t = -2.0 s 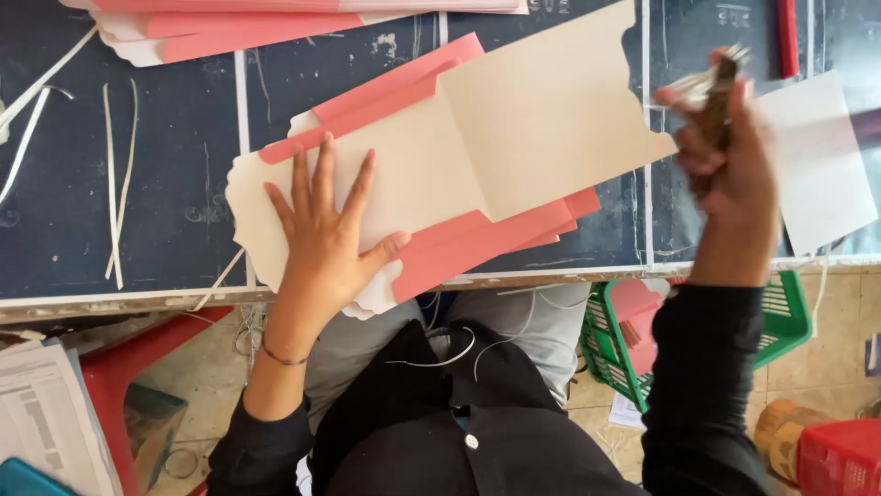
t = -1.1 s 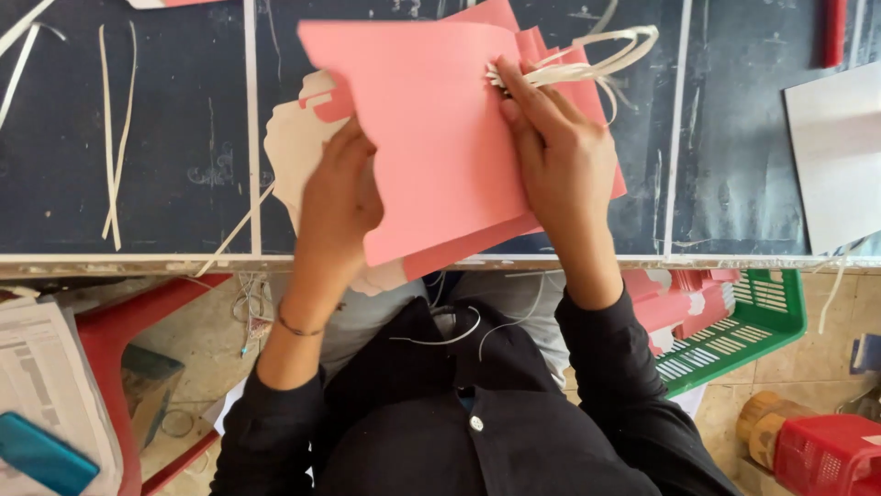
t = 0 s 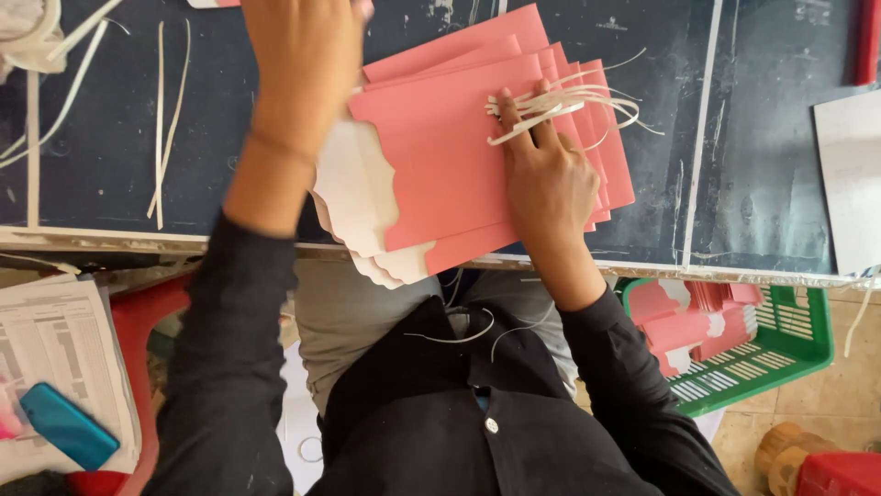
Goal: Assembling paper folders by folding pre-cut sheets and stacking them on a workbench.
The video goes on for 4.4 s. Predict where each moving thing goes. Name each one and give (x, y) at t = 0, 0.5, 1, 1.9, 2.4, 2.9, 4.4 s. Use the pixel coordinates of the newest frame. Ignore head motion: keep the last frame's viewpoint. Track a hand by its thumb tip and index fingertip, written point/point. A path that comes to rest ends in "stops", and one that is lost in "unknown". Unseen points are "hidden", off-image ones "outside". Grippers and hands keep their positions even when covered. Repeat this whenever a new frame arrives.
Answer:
cutter with bunch of white tape backing strips: (544, 106) (575, 94) (611, 79) (577, 195) (578, 198) hidden (536, 102)
pink and cream folder sheet: hidden (495, 105) (482, 129) (484, 136) (488, 138) (498, 123) (421, 155)
left hand: (375, 27)/outside (429, 165)/(419, 147) (468, 195)/(454, 135) (468, 192)/(453, 137) (437, 208)/(461, 149) (425, 215)/(399, 111) (401, 174)/(378, 190)
right hand: (516, 130)/(506, 92) (570, 158)/(566, 172) (588, 97)/(578, 65) (566, 223)/(538, 187) (558, 229)/(543, 191) outside (510, 128)/(500, 92)

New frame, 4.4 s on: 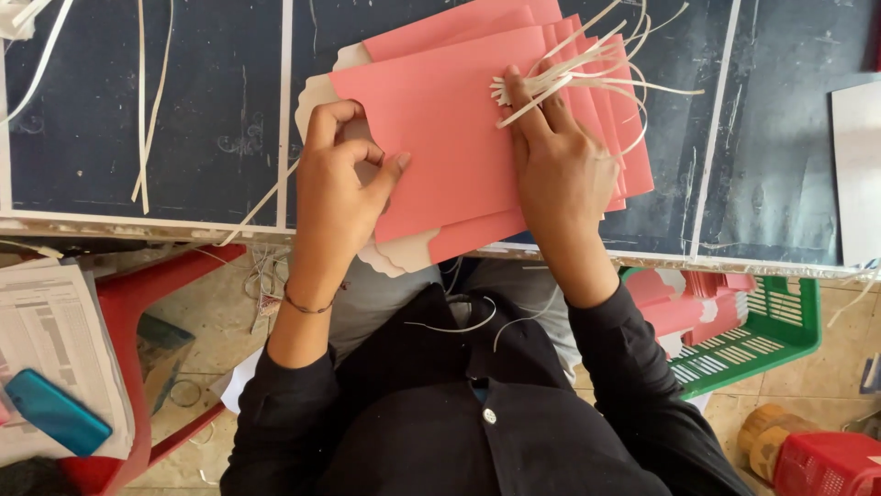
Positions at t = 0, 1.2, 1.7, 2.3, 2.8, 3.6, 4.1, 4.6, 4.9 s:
cutter with bunch of white tape backing strips: (551, 83) hidden (592, 67) (564, 8) (599, 171) (599, 185) outside (726, 69) (591, 73)
pink and cream folder sheet: hidden (523, 101) (501, 109) (494, 118) (497, 115) (497, 120) (501, 109) (550, 110) (443, 125)
left hand: (406, 158)/(381, 175) (454, 182)/(446, 196) (476, 188)/(472, 135) (476, 184)/(474, 138) (476, 181)/(471, 134) (474, 188)/(471, 140) (433, 203)/(405, 91) (470, 204)/(438, 97) (459, 198)/(411, 91)
right hand: (522, 110)/(514, 71) (580, 100)/(568, 85) (545, 105)/(536, 67) (524, 41)/(512, 12) (588, 209)/(559, 174) (566, 217)/(552, 187) outside (690, 88)/(686, 45) (543, 104)/(528, 65)

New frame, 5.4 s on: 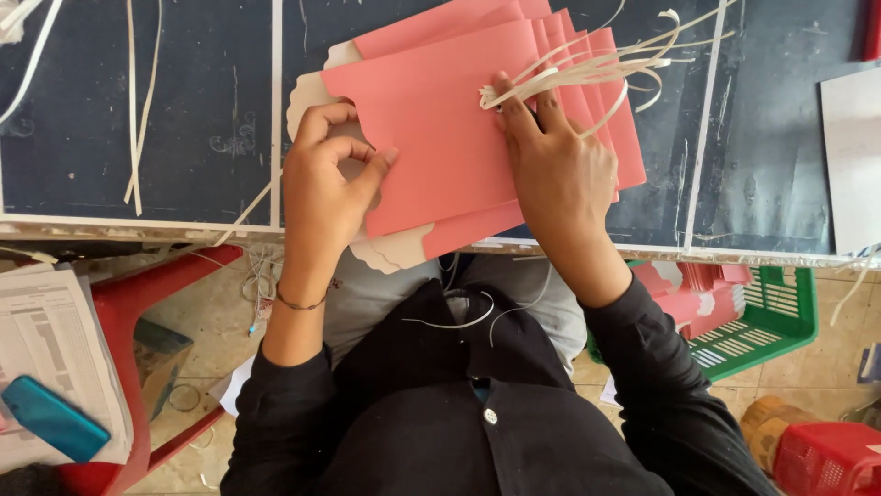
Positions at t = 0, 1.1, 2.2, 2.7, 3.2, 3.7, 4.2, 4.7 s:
cutter with bunch of white tape backing strips: (548, 83) (548, 86) (597, 20) (589, 184) (574, 147) (558, 107) (541, 64) (536, 68)
pink and cream folder sheet: hidden hidden (493, 111) (488, 111) (498, 106) (538, 103) (420, 135) (417, 138)
right hand: (504, 113)/(501, 79) (513, 123)/(502, 86) (554, 54)/(541, 24) (557, 209)/(544, 177) unknown

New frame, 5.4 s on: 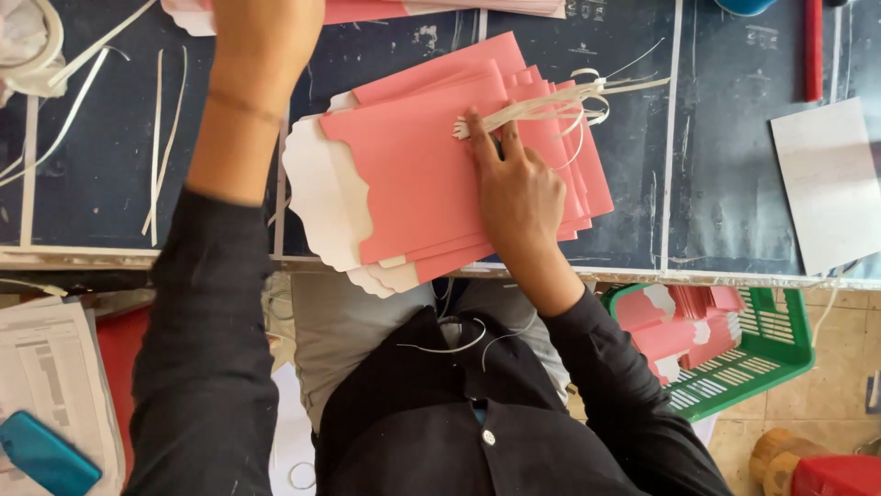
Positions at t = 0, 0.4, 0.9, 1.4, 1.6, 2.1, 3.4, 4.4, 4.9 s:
cutter with bunch of white tape backing strips: (523, 110) (626, 107) (543, 92) (530, 86) (528, 60) (561, 200) (837, 87) (520, 117) (515, 124)
pink and cream folder sheet: hidden (445, 141) (458, 155) (458, 153) (460, 153) (460, 154) (494, 144) (396, 175) (403, 174)
left hand: (362, 26)/outside (421, 221)/(419, 225) (437, 214)/(441, 179) (436, 208)/(440, 181) (437, 210)/(440, 181) (439, 207)/(439, 180) (414, 233)/(382, 146) (388, 188)/(371, 211) (394, 200)/(360, 206)
right hand: (474, 149)/(472, 111) (574, 149)/(565, 162) (505, 126)/(499, 94) (496, 113)/(489, 86) (495, 89)/(488, 62) (553, 230)/(522, 207) (853, 89)/(826, 87) (487, 143)/(478, 112) (485, 146)/(477, 118)

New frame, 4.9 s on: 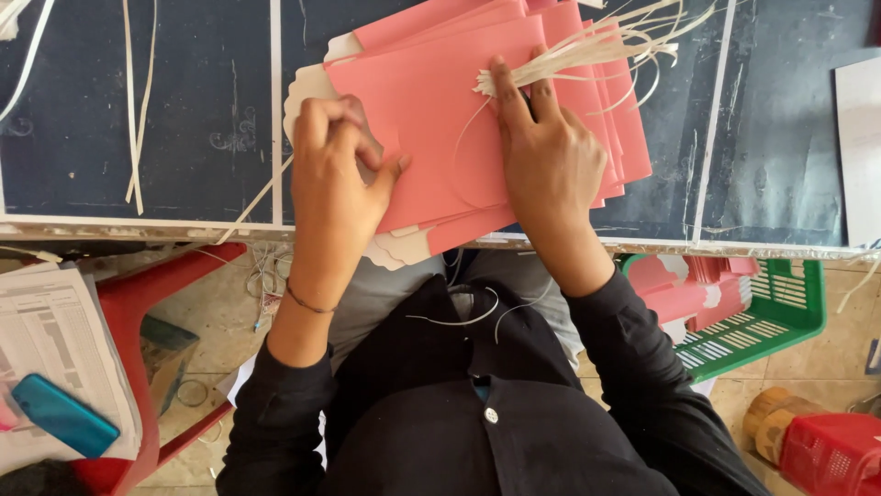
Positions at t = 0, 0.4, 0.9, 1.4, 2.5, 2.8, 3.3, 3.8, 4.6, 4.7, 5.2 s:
cutter with bunch of white tape backing strips: (545, 66) (559, 57) (558, 64) hidden (603, 168) (589, 162) (616, 153) (777, 67) (553, 57) (543, 65) (538, 70)
pink and cream folder sheet: (424, 127) (471, 148) (471, 148) hidden hidden hidden hidden hidden hidden hidden hidden
pink and cream folder sheet: hidden outside (456, 16) (486, 104) (489, 115) (487, 113) (494, 111) (498, 105) (426, 127) (421, 130) (419, 132)
left hand: (404, 157)/(366, 164) outside (388, 85)/(407, 98) (461, 177)/(462, 160) (464, 180)/(463, 133) (461, 182)/(462, 135) (444, 189)/(466, 138) (443, 195)/(411, 101) (334, 110)/(365, 116) (375, 148)/(373, 165) (386, 160)/(370, 182)
right hand: (508, 93)/(501, 58) (514, 98)/(503, 55) (524, 113)/(507, 82) outside (561, 216)/(549, 178) (545, 216)/(539, 173) (597, 177)/(575, 146) (821, 69)/(799, 37) (514, 96)/(500, 55) (508, 99)/(496, 59) (505, 103)/(493, 67)

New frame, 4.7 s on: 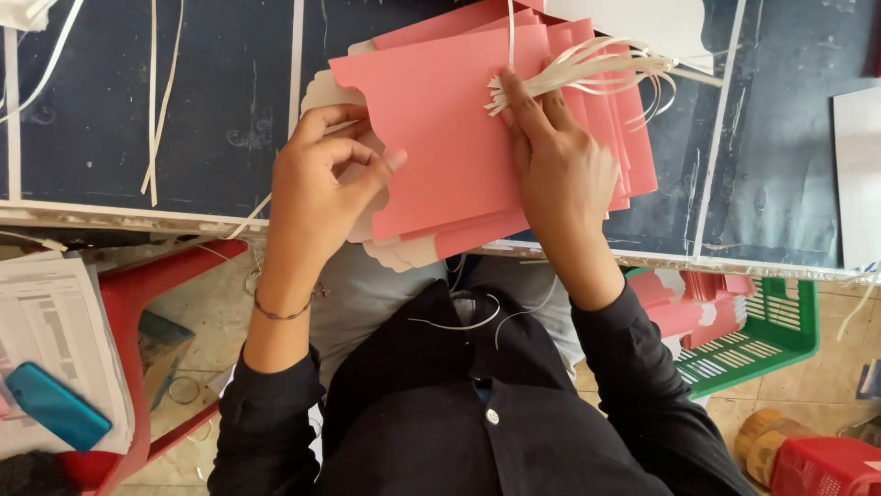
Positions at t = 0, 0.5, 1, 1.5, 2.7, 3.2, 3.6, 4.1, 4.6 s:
cutter with bunch of white tape backing strips: (553, 79) (548, 84) (561, 80) hidden (630, 135) (615, 159) outside (671, 22) (568, 67)
pink and cream folder sheet: (606, 19) (606, 19) outside (529, 79) (511, 110) (509, 113) (517, 104) (526, 120) (437, 133)
left hand: (389, 150)/(386, 167) (398, 163)/(381, 184) outside (456, 197)/(461, 175) (477, 181)/(486, 144) (475, 185)/(490, 148) (441, 197)/(415, 88) (498, 188)/(464, 85) (401, 136)/(393, 174)
right hand: (518, 110)/(509, 71) (515, 114)/(505, 79) (513, 122)/(505, 81) (541, 154)/(537, 155) (592, 167)/(573, 134) (582, 209)/(559, 164) outside (618, 81)/(613, 37) (535, 99)/(523, 60)

